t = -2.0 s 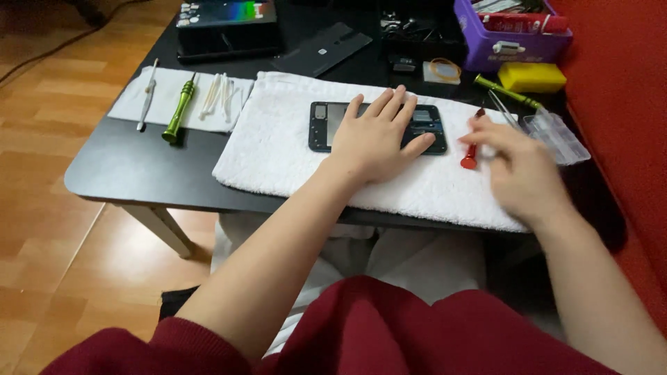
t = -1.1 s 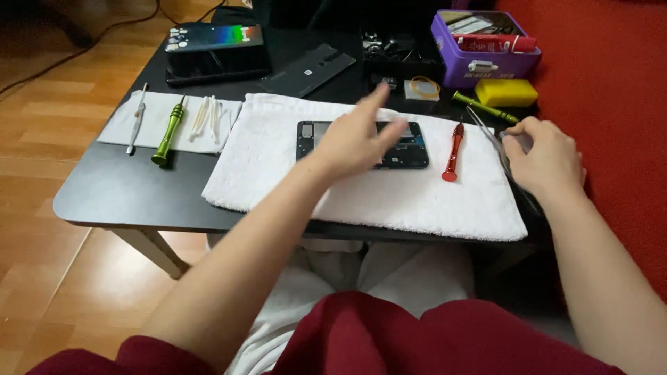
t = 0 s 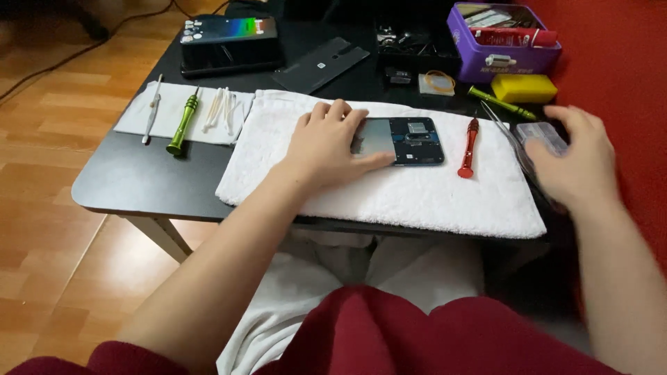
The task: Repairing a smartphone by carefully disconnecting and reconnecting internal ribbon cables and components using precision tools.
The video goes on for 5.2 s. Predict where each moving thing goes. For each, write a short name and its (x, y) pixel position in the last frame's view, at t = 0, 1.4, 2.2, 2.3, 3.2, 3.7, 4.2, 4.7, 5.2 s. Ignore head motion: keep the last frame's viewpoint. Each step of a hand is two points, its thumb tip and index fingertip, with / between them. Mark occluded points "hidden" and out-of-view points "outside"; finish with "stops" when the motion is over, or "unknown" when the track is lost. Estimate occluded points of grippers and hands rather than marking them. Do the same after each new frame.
opened smartphone body: (377, 142) (420, 109) (422, 110) (421, 111) (458, 130) (459, 113) (461, 109) (463, 111) (450, 123)
teal phone back cover: (321, 66) (321, 66) (336, 62) (334, 52) (452, 99) (462, 106) (465, 102) (467, 105) (454, 117)
left hand: (392, 157)/(366, 120) (394, 81)/(397, 100) (314, 84)/(319, 75) (304, 77)/(311, 57) (374, 96)/(377, 97) (438, 171)/(398, 94) (449, 156)/(403, 89) (456, 154)/(410, 92) (442, 154)/(412, 96)
right hand: (538, 144)/(546, 112) (412, 124)/(411, 116) (424, 129)/(418, 113) (426, 129)/(418, 114) (441, 113)/(443, 94) (448, 114)/(445, 97) (457, 110)/(447, 98) (445, 109)/(438, 94) (457, 109)/(444, 95)

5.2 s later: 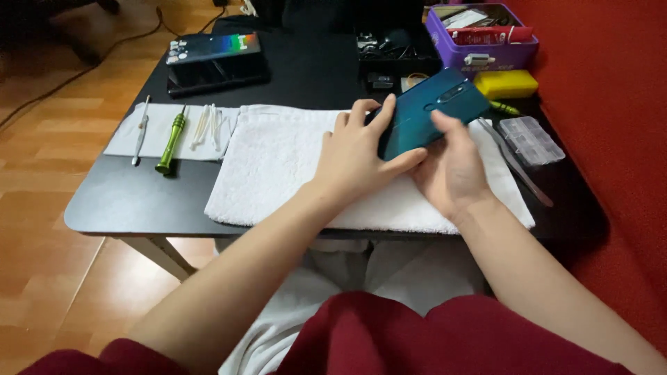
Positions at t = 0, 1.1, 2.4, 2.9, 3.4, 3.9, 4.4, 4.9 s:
opened smartphone body: (429, 122) (400, 127) (376, 136) (358, 123) (354, 125) (354, 124) (367, 130) (371, 132)
teal phone back cover: (429, 117) (400, 124) (376, 133) (360, 125) (354, 127) (354, 126) (367, 131) (370, 130)
left hand: (423, 153)/(390, 98) (392, 170)/(375, 104) (388, 104)/(404, 77) (368, 106)/(408, 90) (419, 108)/(408, 106) (418, 107)/(403, 105) (325, 73)/(309, 105) (300, 68)/(287, 103)
right hand: (434, 108)/(421, 95) (475, 100)/(454, 87) (447, 114)/(424, 100) (428, 114)/(419, 103) (424, 118)/(419, 122) (423, 115)/(419, 124) (427, 115)/(432, 121) (439, 117)/(426, 122)

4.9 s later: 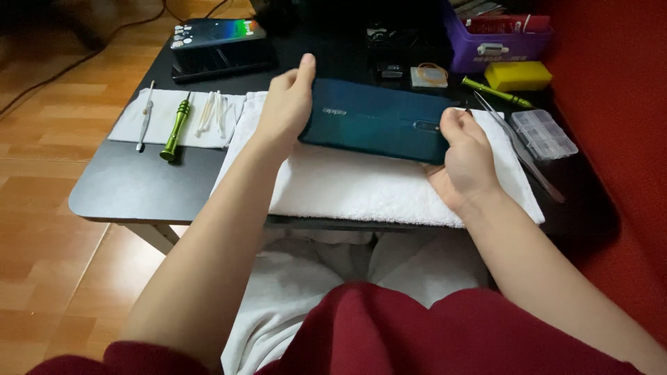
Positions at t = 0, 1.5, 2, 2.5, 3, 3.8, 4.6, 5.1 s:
left hand: (309, 56)/(295, 92) (408, 167)/(393, 83) (403, 163)/(388, 93) (406, 159)/(386, 98) (404, 160)/(384, 95) (404, 149)/(387, 93) (371, 137)/(375, 102) (361, 130)/(362, 108)
right hand: (449, 109)/(436, 114) (446, 103)/(446, 97) (455, 111)/(459, 96) (444, 111)/(443, 92) (417, 128)/(450, 86) (433, 127)/(450, 80) (446, 120)/(464, 93) (452, 112)/(439, 95)

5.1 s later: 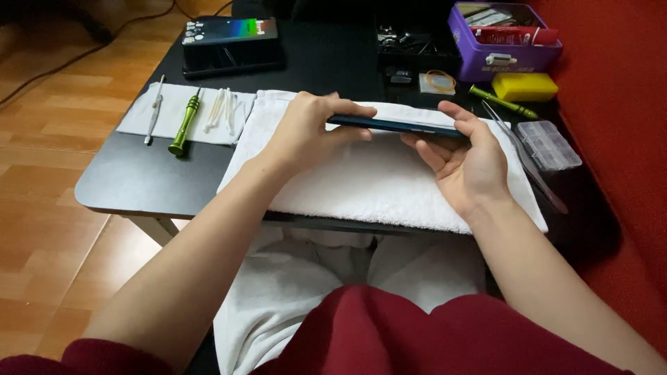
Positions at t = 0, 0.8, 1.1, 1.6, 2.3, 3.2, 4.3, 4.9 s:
opened smartphone body: (396, 126) (391, 113) (392, 113) (394, 111) (302, 56) (347, 61) (354, 57) (357, 57)
teal phone back cover: (396, 123) (391, 99) (393, 94) (395, 94) hidden hidden hidden hidden
left hand: (369, 134)/(371, 113) (348, 102)/(348, 100) (338, 97)/(339, 96) (340, 94)/(335, 88) (254, 55)/(244, 82) (323, 68)/(302, 77) (351, 95)/(351, 80) (372, 88)/(354, 72)
right hand: (459, 121)/(446, 104) (477, 98)/(448, 105) (452, 107)/(450, 106) (450, 113)/(451, 103) (440, 120)/(431, 105) (432, 132)/(420, 123) (427, 131)/(410, 127) (425, 131)/(409, 126)

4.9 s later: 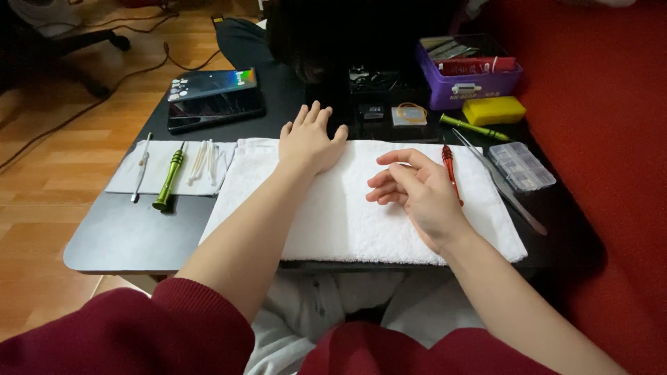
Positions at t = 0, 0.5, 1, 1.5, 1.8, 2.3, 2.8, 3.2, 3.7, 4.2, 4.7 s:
dark navy smartphone: (216, 107) (216, 107) (234, 111) (244, 118) (244, 116) (239, 110) (328, 137) (339, 178) (336, 182) (335, 177) (332, 175)
left hand: (345, 126)/(329, 111) (272, 122)/(249, 93) (245, 126)/(234, 110) (254, 141)/(232, 102) (256, 138)/(234, 99) (253, 121)/(228, 82) (337, 143)/(365, 119) (372, 186)/(370, 158) (382, 179)/(366, 147) (379, 186)/(367, 145) (370, 172)/(365, 142)
right hand: (394, 166)/(380, 162) (392, 169)/(377, 165) (392, 169)/(377, 164) (391, 168)/(376, 165) (392, 169)/(377, 164) (389, 170)/(377, 170) (399, 164)/(396, 140) (403, 184)/(398, 142) (404, 191)/(402, 141) (395, 185)/(403, 133) (386, 174)/(400, 131)

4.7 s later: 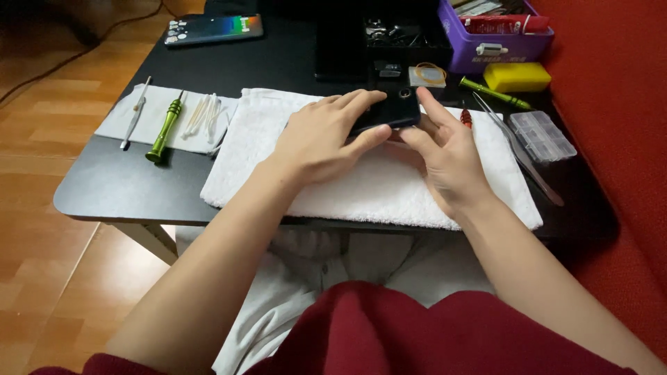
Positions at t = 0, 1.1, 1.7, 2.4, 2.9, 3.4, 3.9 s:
left hand: (389, 127)/(383, 97) (377, 118)/(382, 109) (380, 137)/(380, 104) (394, 138)/(366, 79) (393, 137)/(353, 83) (394, 137)/(356, 80) (396, 132)/(361, 81)
right hand: (403, 134)/(421, 89) (392, 115)/(399, 105) (389, 125)/(400, 102) (412, 136)/(418, 97) (401, 125)/(412, 96) (404, 125)/(417, 103) (404, 122)/(415, 105)

